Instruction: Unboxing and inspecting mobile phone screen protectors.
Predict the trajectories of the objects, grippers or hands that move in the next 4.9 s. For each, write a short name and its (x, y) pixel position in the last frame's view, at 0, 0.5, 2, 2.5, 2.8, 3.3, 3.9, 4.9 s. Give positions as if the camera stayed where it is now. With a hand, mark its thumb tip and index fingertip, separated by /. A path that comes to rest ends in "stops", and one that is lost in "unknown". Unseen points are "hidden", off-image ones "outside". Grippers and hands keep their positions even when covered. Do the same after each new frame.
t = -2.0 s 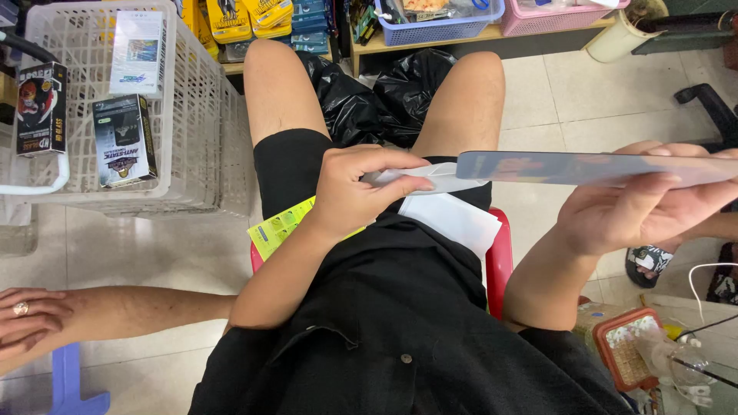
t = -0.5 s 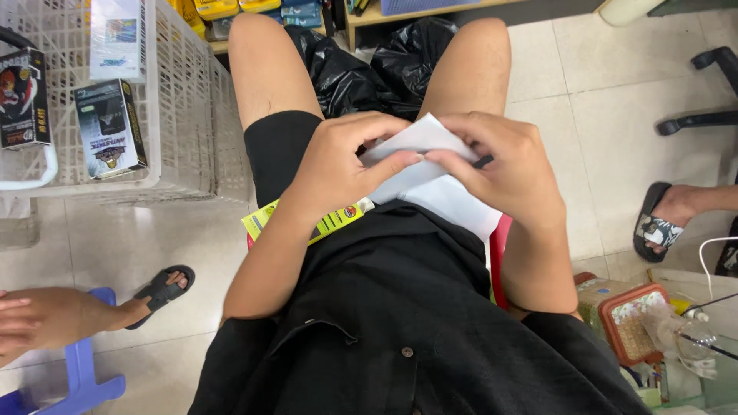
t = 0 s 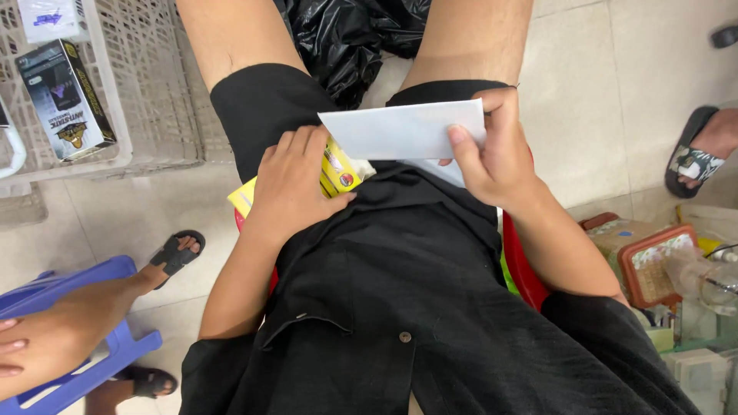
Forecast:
yellow screen protector box: (306, 184) (317, 169) (329, 173) (309, 174) (305, 179) (288, 196) stops
white protective sleeve: (406, 130) (441, 150) (399, 161) hidden hidden hidden hidden hidden
white protective sleeve: (444, 172) (444, 172) (444, 172) (453, 158) (493, 137) (469, 198) (443, 181) (456, 118)
left hand: (347, 199)/(326, 132) (357, 189)/(329, 128) (378, 200)/(357, 126) (350, 193)/(339, 104) (350, 193)/(337, 120) (445, 273)/(494, 203) (431, 247)/(490, 164) (456, 171)/(500, 128)
right hand: (454, 129)/(470, 111) (498, 141)/(520, 126) (444, 169)/(457, 107) (465, 181)/(488, 124) (509, 142)/(529, 110) (478, 221)/(497, 178) (513, 140)/(521, 136) (734, 81)/outside

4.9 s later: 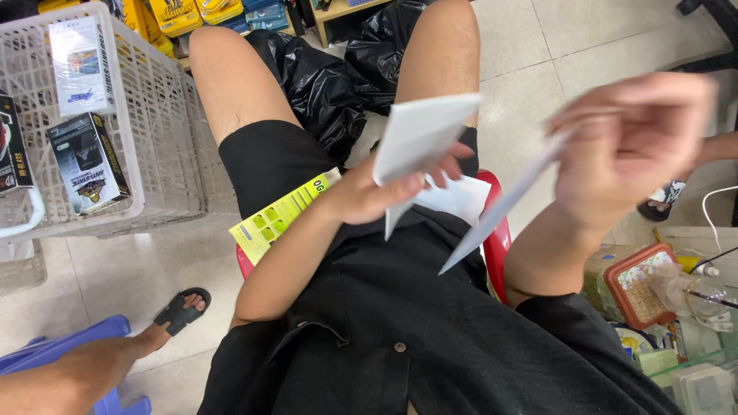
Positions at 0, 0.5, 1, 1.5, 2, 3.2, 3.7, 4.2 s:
white protective sleeve: (420, 144) (411, 152) (407, 132) (326, 92) (334, 94) (400, 135) (428, 162) (402, 141)
glass screen protector: (507, 202) (439, 180) (431, 168) (378, 117) (386, 115) (435, 162) (458, 181) (587, 123)
left hand: (422, 185)/(459, 151) (397, 208)/(471, 171) (382, 174)/(465, 160) (315, 102)/(399, 82) (323, 109)/(404, 98) (390, 171)/(452, 165) (418, 162)/(431, 144) (387, 141)/(385, 120)
right hand: (606, 99)/(614, 91) (492, 102)/(512, 95) (486, 92)/(508, 80) (384, 285)/(347, 226) (390, 293)/(339, 215) (502, 117)/(498, 46) (501, 157)/(505, 142) (705, 129)/(691, 114)

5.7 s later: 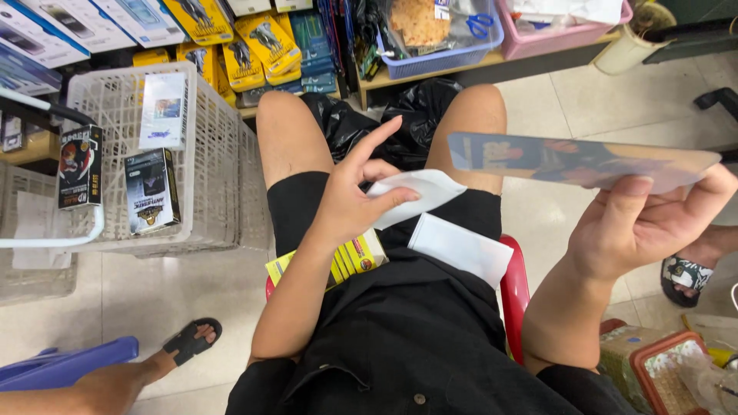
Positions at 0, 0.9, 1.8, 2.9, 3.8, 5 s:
yellow screen protector box: (329, 262) (329, 262) (329, 262) (354, 235) (362, 234) (333, 231)
white protective sleeve: (415, 194) (422, 201) (443, 195) (460, 225) (407, 234) hidden
glass screen protector: (582, 163) (522, 171) hidden hidden hidden hidden
white protective sleeve: (460, 249) (460, 249) (460, 249) (460, 249) (460, 249) (476, 221)
left hand: (415, 197)/(397, 121) (425, 201)/(422, 187) (398, 236)/(394, 187) (387, 251)/(349, 203) (395, 261)/(375, 207) (409, 251)/(403, 200)
right hand: (644, 175)/(677, 167) (581, 152)/(622, 135) (468, 201)/(475, 185) (502, 228)/(518, 214) (451, 262)/(453, 195) (505, 210)/(512, 186)

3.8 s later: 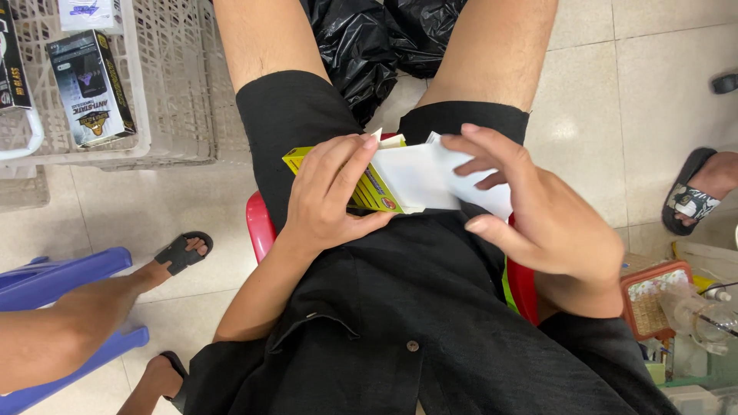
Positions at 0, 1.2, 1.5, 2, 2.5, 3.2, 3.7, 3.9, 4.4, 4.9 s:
yellow screen protector box: (355, 180) (332, 189) stops
white protective sleeve: (479, 184) (498, 158) (442, 226) (461, 195) (465, 192) (473, 185) (409, 56) (493, 135) (475, 149) (462, 98)
glass screen protector: hidden hidden hidden hidden hidden hidden (651, 171) (520, 201) (500, 192) (473, 160)
left hand: (395, 203)/(372, 139) (413, 195)/(411, 130) (475, 245)/(531, 149) (443, 240)/(504, 165) (441, 237)/(495, 170) (415, 212)/(494, 164) (402, 113)/(437, 78) (461, 195)/(500, 158) (458, 215)/(502, 170) (427, 168)/(512, 138)
right hand: (465, 214)/(480, 128) (534, 142)/(550, 111) (494, 212)/(521, 187) (524, 179)/(533, 167) (528, 183)/(545, 168) (543, 176)/(561, 162) outside (604, 129)/(605, 128) (567, 107)/(557, 110) (638, 141)/(611, 48)

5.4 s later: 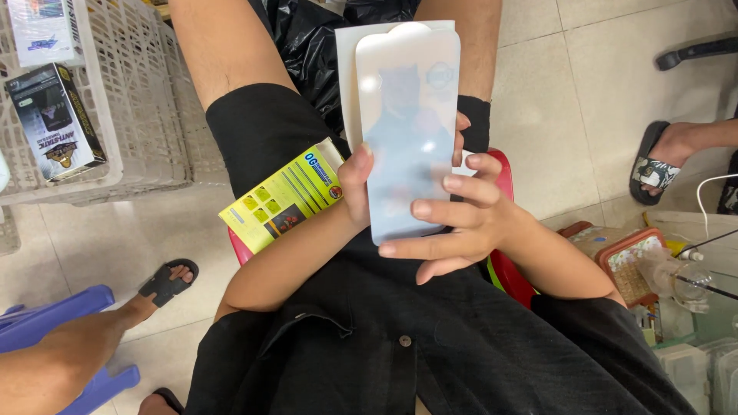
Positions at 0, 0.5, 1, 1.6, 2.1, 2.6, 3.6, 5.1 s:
yellow screen protector box: (285, 195) (285, 195) (285, 195) (285, 195) (285, 195) (285, 195) (285, 195) (305, 200)
white protective sleeve: (352, 98) (349, 104) (422, 133) (430, 169) (414, 167) (401, 164) (404, 148) (427, 213)
glass screen protector: (408, 133) (414, 133) (457, 183) (461, 183) (620, 160) (579, 151) hidden hidden
left hand: (356, 148)/(444, 117) (363, 137)/(448, 129) (409, 190)/(474, 188) (419, 191)/(439, 160) (387, 159)/(392, 144) (398, 166)/(396, 141) (400, 155)/(402, 132) (368, 234)/(330, 186)
right hand: (419, 289)/(389, 253) (413, 304)/(372, 251) (530, 268)/(439, 146) (483, 164)/(481, 138) outside/(709, 155) (704, 166)/(718, 122) (417, 164)/(426, 111) (472, 219)/(490, 195)

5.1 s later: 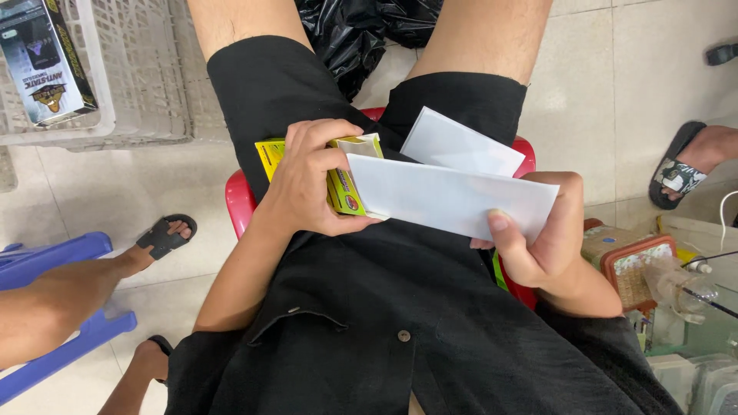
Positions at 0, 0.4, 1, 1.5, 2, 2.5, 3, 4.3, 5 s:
yellow screen protector box: (325, 173) (324, 176) (318, 177) (320, 176) (327, 183) (335, 181) (316, 162) (281, 212) (281, 212)
white protective sleeve: (452, 199) (454, 191) (459, 179) (456, 174) (456, 178) (429, 193) hidden hidden hidden
white protective sleeve: (461, 146) (461, 146) (461, 146) (461, 146) (461, 146) (461, 146) (461, 146) (480, 173) (424, 80)
left hand: (382, 215)/(350, 158) (386, 216)/(364, 156) (386, 218)/(358, 144) (384, 217)/(361, 140) (378, 243)/(361, 176) (396, 236)/(379, 176) (374, 199)/(370, 125) (454, 225)/(505, 156) (421, 119)/(422, 41)
right hand: (502, 211)/(527, 188) (494, 193)/(509, 172) (510, 181)/(525, 155) (509, 174)/(524, 146) (515, 173)/(522, 139) (508, 190)/(485, 133) (475, 174)/(504, 100) (582, 133)/(584, 130) outside

